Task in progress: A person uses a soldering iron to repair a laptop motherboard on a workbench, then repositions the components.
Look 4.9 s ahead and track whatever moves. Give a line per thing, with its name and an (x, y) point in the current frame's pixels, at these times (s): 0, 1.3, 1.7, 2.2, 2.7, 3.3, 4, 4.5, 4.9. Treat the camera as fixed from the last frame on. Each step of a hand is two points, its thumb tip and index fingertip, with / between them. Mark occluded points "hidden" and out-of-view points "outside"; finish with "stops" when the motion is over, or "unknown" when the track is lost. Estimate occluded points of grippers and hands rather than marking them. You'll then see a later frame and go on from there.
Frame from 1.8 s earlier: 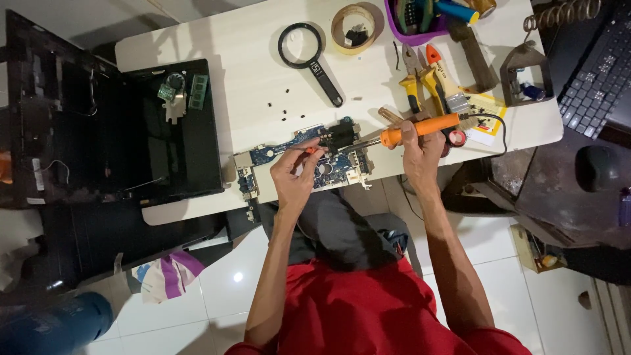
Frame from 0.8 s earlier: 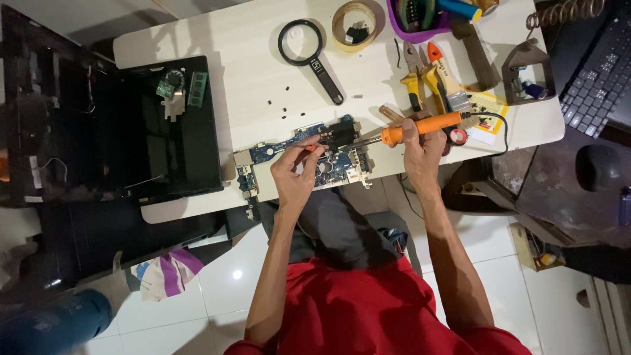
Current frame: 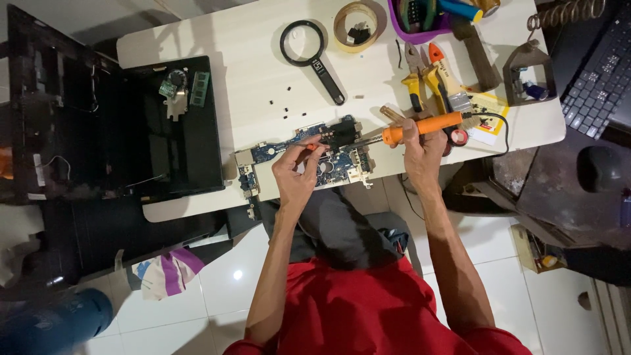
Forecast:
orange soldering iron: (403, 133) (402, 133) (402, 133) (402, 134) (417, 125) (421, 110) (417, 111) stops
small orange-handled screwdriver: (311, 147) (311, 146) (311, 146) (312, 147) (298, 142) (323, 132) (321, 132) (322, 135) (310, 133)
left hand: (321, 148)/(320, 132) (321, 147)/(319, 133) (323, 148)/(321, 134) (322, 148)/(321, 133) (307, 144)/(306, 129) (339, 141)/(329, 139) (335, 139)/(328, 138) (330, 136)/(326, 136) (315, 138)/(318, 132)
right hand: (411, 125)/(404, 130) (409, 124)/(401, 128) (408, 123)/(400, 129) (408, 125)/(401, 131) (428, 120)/(416, 121) (425, 116)/(423, 97) (423, 114)/(419, 99) stops

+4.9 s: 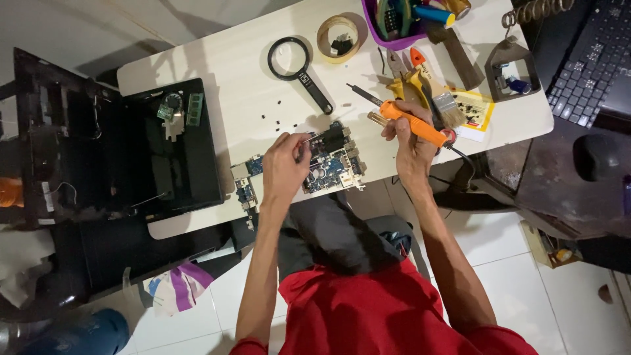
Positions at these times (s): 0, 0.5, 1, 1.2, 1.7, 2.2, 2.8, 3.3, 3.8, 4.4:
small orange-handled screwdriver: (302, 143) (310, 145) (314, 145) (313, 146) (315, 148) (311, 152) (305, 149) (315, 160) (316, 161) (283, 150)
left hand: (307, 148)/(309, 142) (318, 151)/(318, 143) (316, 156)/(319, 153) (314, 156)/(319, 153) (320, 154)/(317, 151) (319, 156)/(320, 155) (308, 154)/(315, 149) (324, 163)/(328, 157) (328, 165)/(323, 163) (287, 152)/(290, 130)

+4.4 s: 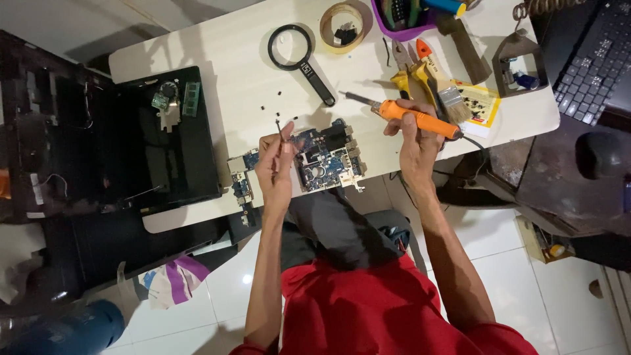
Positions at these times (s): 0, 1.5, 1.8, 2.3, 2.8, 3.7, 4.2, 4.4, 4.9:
small orange-handled screwdriver: (284, 143) (318, 157) stops
left hand: (288, 145)/(291, 123) (329, 160)/(328, 153) (329, 159)/(325, 157) (322, 157)/(332, 151) (322, 161)/(332, 157) (324, 160)/(325, 154) stops
right hand: (409, 113)/(400, 101) (423, 114)/(408, 106) (420, 114)/(407, 107) (417, 112)/(406, 106) stops

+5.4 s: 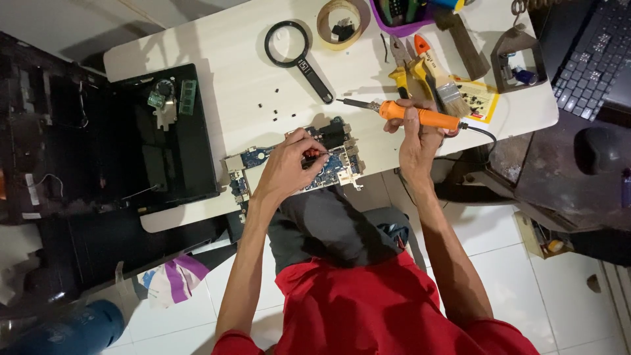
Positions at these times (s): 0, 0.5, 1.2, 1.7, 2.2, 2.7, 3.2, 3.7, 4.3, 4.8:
orange soldering iron: (397, 113) (398, 113) (392, 123) (391, 129) (353, 122) (333, 131) stops
small orange-handled screwdriver: (313, 153) (298, 139) (296, 139) (297, 140) (282, 137) (279, 134) (279, 134) (279, 135) (282, 136) (284, 136)
left hand: (324, 160)/(324, 152) (301, 142)/(309, 127) (305, 144)/(303, 130) (303, 145)/(302, 130) (287, 141)/(286, 126) (282, 140)/(281, 127) (283, 140)/(282, 126) (288, 139)/(286, 126) stops
right hand: (412, 109)/(401, 103) (412, 108)/(400, 103) (409, 110)/(394, 114) (407, 114)/(390, 120) (339, 143)/(335, 138) (326, 156)/(322, 146) stops

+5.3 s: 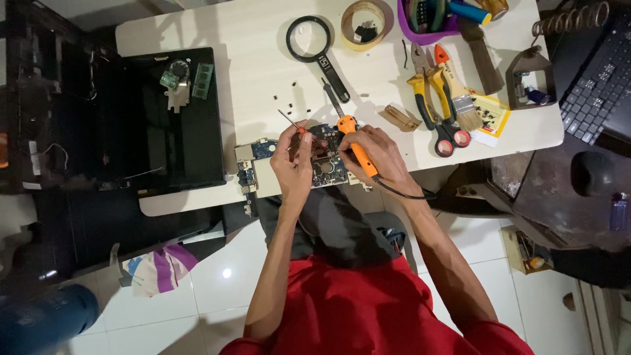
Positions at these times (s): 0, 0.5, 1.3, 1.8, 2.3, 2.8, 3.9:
small orange-handled screwdriver: (301, 130) (301, 130) (308, 134) (312, 137) stops
left hand: (307, 135)/(306, 119) (306, 136)/(305, 120) (312, 140)/(310, 124) (318, 140)/(316, 127) (319, 140)/(318, 131) stops

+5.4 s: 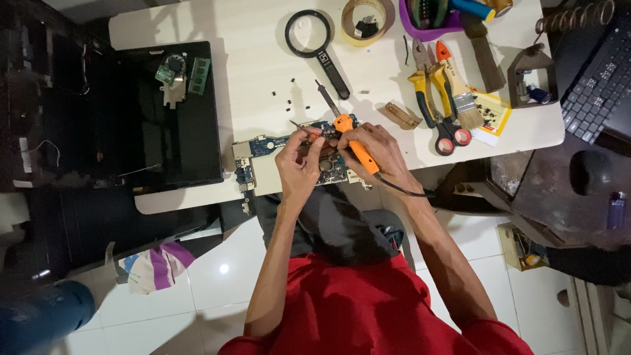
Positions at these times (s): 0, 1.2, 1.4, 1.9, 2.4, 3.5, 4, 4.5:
orange soldering iron: (347, 128) (397, 114) (412, 120) (406, 128) (406, 127) (402, 140) stops
right hand: (342, 151)/(340, 144) (401, 123)/(401, 100) (419, 122)/(417, 112) (422, 120)/(410, 120) (420, 118)/(409, 120) (413, 125)/(412, 129) stops

